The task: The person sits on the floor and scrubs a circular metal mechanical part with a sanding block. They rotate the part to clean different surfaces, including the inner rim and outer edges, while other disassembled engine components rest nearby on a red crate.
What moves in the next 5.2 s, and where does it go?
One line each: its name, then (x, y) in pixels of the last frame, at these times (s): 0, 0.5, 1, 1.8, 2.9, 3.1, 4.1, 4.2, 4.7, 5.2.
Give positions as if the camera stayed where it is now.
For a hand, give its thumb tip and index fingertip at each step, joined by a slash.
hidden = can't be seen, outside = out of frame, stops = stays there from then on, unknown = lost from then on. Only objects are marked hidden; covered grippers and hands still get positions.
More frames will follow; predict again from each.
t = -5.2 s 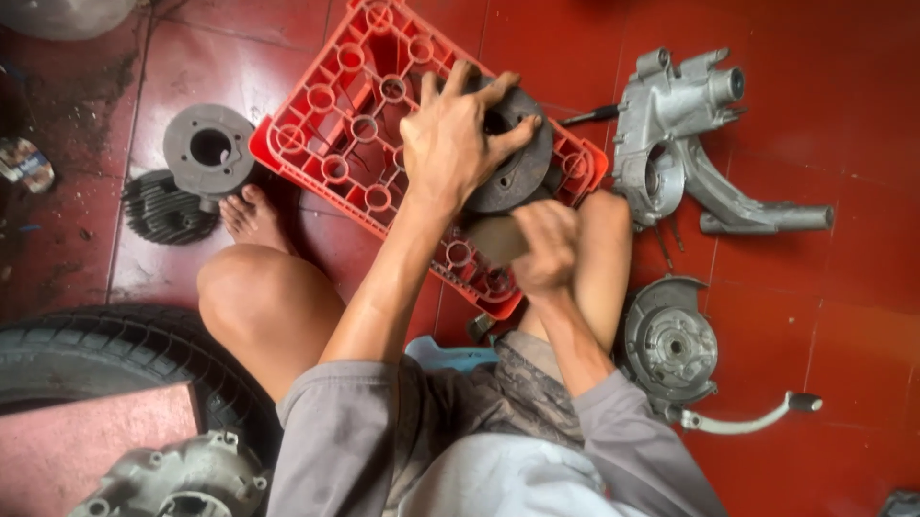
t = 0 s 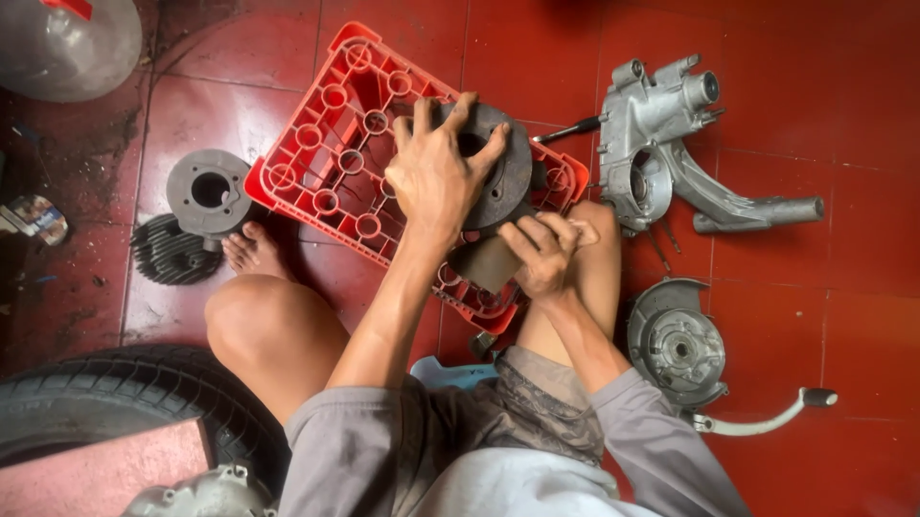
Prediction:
folded gray-brown sandpaper: (493, 260) (533, 220) (498, 250) (497, 250) (618, 279) (628, 278) (635, 232) (528, 118) (450, 110) (451, 112)
paintbrush with orange handle: hidden hidden hidden hidden hidden hidden (572, 303) (580, 309) (554, 265) (567, 263)
left hand: (509, 127)/(471, 95) (512, 130)/(473, 96) (516, 138)/(488, 93) (514, 135)/(479, 96) (517, 187)/(532, 163) (600, 282)/(595, 276) (577, 237)/(581, 241) (493, 132)/(488, 141) (419, 94)/(422, 106) (424, 94)/(425, 110)
right hand: (560, 239)/(551, 236) (617, 217)/(604, 232) (510, 219)/(506, 217) (504, 238)/(504, 223) (607, 289)/(624, 271) (603, 297)/(645, 266) (569, 291)/(561, 311) (591, 297)/(580, 312) (573, 253)/(553, 249) (576, 248)/(556, 239)

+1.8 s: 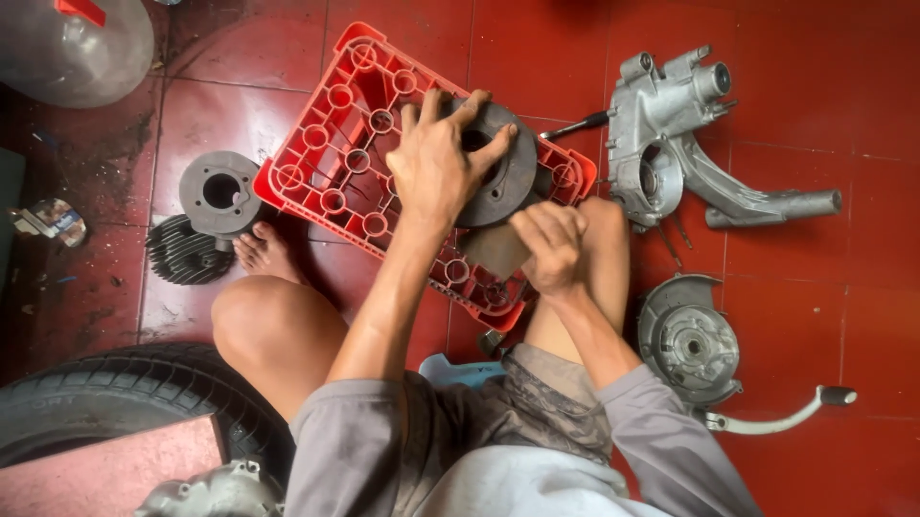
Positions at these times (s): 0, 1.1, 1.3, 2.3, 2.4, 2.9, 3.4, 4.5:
folded gray-brown sandpaper: (499, 247) (620, 276) (631, 276) (637, 229) (529, 114) (452, 106) (453, 108) (531, 297)
paintbrush with orange handle: hidden hidden hidden (575, 300) (583, 307) (555, 262) (569, 260) hidden
left hand: (516, 131)/(481, 91) (517, 184)/(533, 159) (602, 280)/(596, 274) (578, 234)/(582, 238) (494, 128)/(489, 138) (420, 90)/(423, 101) (425, 90)/(426, 106) (538, 285)/(537, 280)
right hand: (505, 234)/(506, 220) (609, 287)/(626, 269) (605, 294)/(648, 264) (572, 288)/(564, 309) (593, 295)/(582, 310) (575, 251)/(555, 246) (578, 245)/(558, 236) (540, 305)/(547, 295)

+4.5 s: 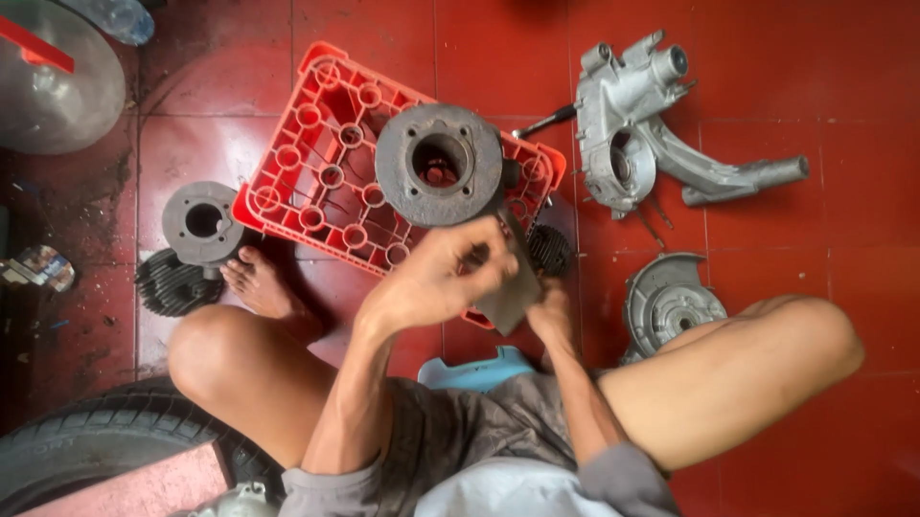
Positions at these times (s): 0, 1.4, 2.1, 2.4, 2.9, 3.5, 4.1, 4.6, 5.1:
folded gray-brown sandpaper: (505, 284) (634, 111) (486, 203) (479, 210) (470, 211) (480, 198) (527, 172) (490, 201) (494, 201)
left hand: (509, 272)/(508, 267) (500, 163)/(501, 149) (397, 185)/(382, 121) (418, 212)/(427, 171) (430, 226)/(439, 186) (435, 227)/(441, 186) (435, 226)/(436, 184) (434, 227)/(428, 176) (440, 235)/(378, 132)
right hand: (529, 297)/(536, 287) (582, 118)/(597, 80) (501, 200)/(475, 193) (499, 203)/(466, 196) (488, 198)/(455, 195) (506, 189)/(465, 186) (503, 177)/(496, 154) (513, 194)/(471, 188) (505, 188)/(477, 189)

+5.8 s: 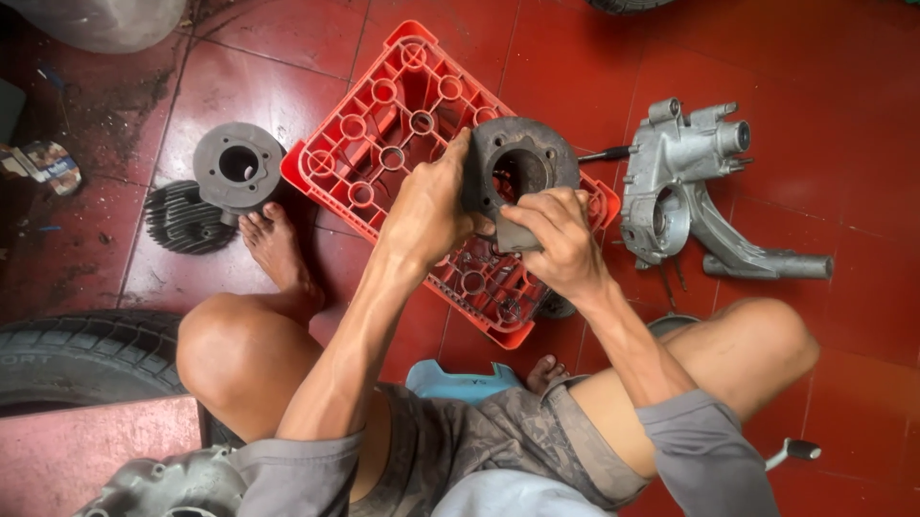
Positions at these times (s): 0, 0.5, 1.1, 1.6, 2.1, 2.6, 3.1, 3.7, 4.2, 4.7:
folded gray-brown sandpaper: (517, 230) (517, 239) (478, 207) (460, 197) (494, 216) (585, 220) (533, 240) (500, 236) (479, 234) (498, 238)
left hand: (491, 239)/(468, 140) (479, 227)/(464, 140) (477, 235)/(470, 144) (478, 239)/(474, 143) (484, 237)/(474, 143) (489, 238)/(476, 140) (495, 237)/(480, 139) (488, 223)/(480, 139) (490, 183)/(486, 132) (492, 186)/(488, 135)
right hand: (529, 228)/(507, 216) (536, 241)/(511, 219) (494, 226)/(491, 200) (470, 220)/(475, 192) (483, 228)/(492, 205) (554, 219)/(546, 210) (552, 240)/(526, 223) (532, 236)/(497, 218) (514, 227)/(484, 213) (529, 239)/(498, 218)

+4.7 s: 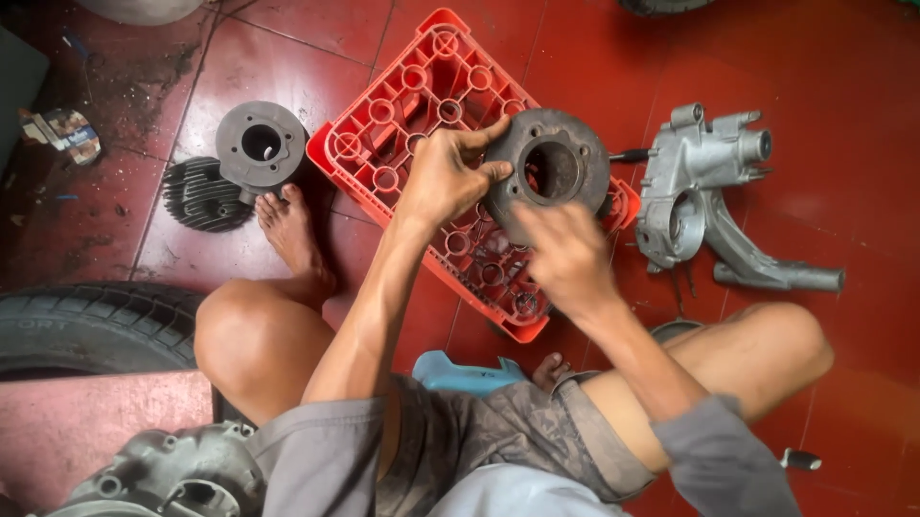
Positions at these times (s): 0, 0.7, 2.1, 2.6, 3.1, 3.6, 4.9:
folded gray-brown sandpaper: (520, 227) (507, 206) (556, 218) (599, 189) (600, 199) (607, 201) (613, 182)
left hand: (520, 173)/(519, 122) (517, 164)/(520, 118) (500, 193)/(511, 121) (524, 256)/(559, 124) (556, 243)/(546, 122) (571, 251)/(539, 122) (569, 247)/(546, 120)
right hand: (552, 229)/(522, 207) (537, 205)/(512, 190) (544, 219)/(550, 207) (593, 183)/(602, 179) (598, 184)/(606, 193) (601, 181)/(611, 175) (599, 168)/(609, 166)

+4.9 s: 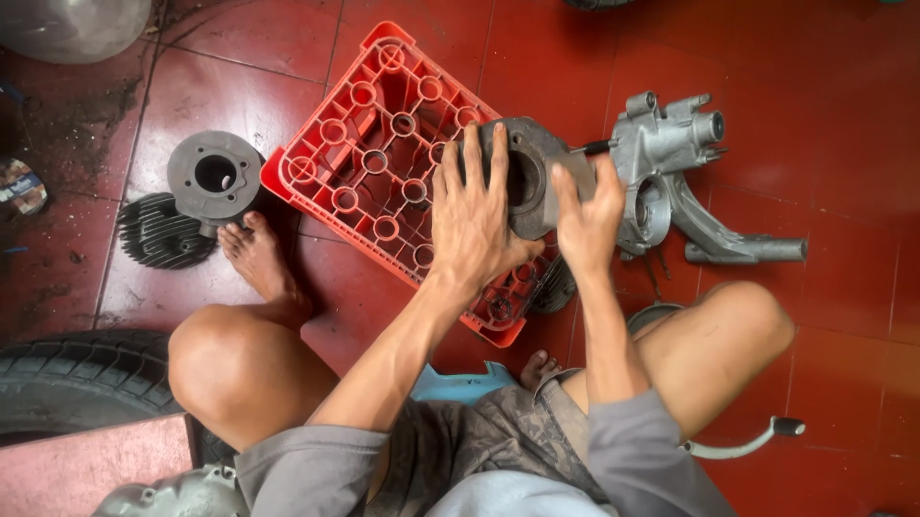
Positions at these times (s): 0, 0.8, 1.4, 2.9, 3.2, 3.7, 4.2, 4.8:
folded gray-brown sandpaper: (571, 184) (559, 149) (570, 177) (563, 190) (565, 179) (562, 196) (569, 181) (570, 191)
left hand: (535, 252)/(497, 131) (535, 250)/(492, 126) (517, 258)/(496, 116) (530, 252)/(484, 119) (541, 237)/(482, 122) (534, 227)/(479, 130) (547, 240)/(480, 131) (535, 248)/(491, 126)
right hand: (555, 171)/(566, 168) (531, 140)/(546, 138) (546, 171)/(560, 162) (561, 185)/(565, 184) (559, 176)/(567, 175) (555, 184)/(568, 182) (557, 172)/(563, 166) (557, 185)/(566, 187)

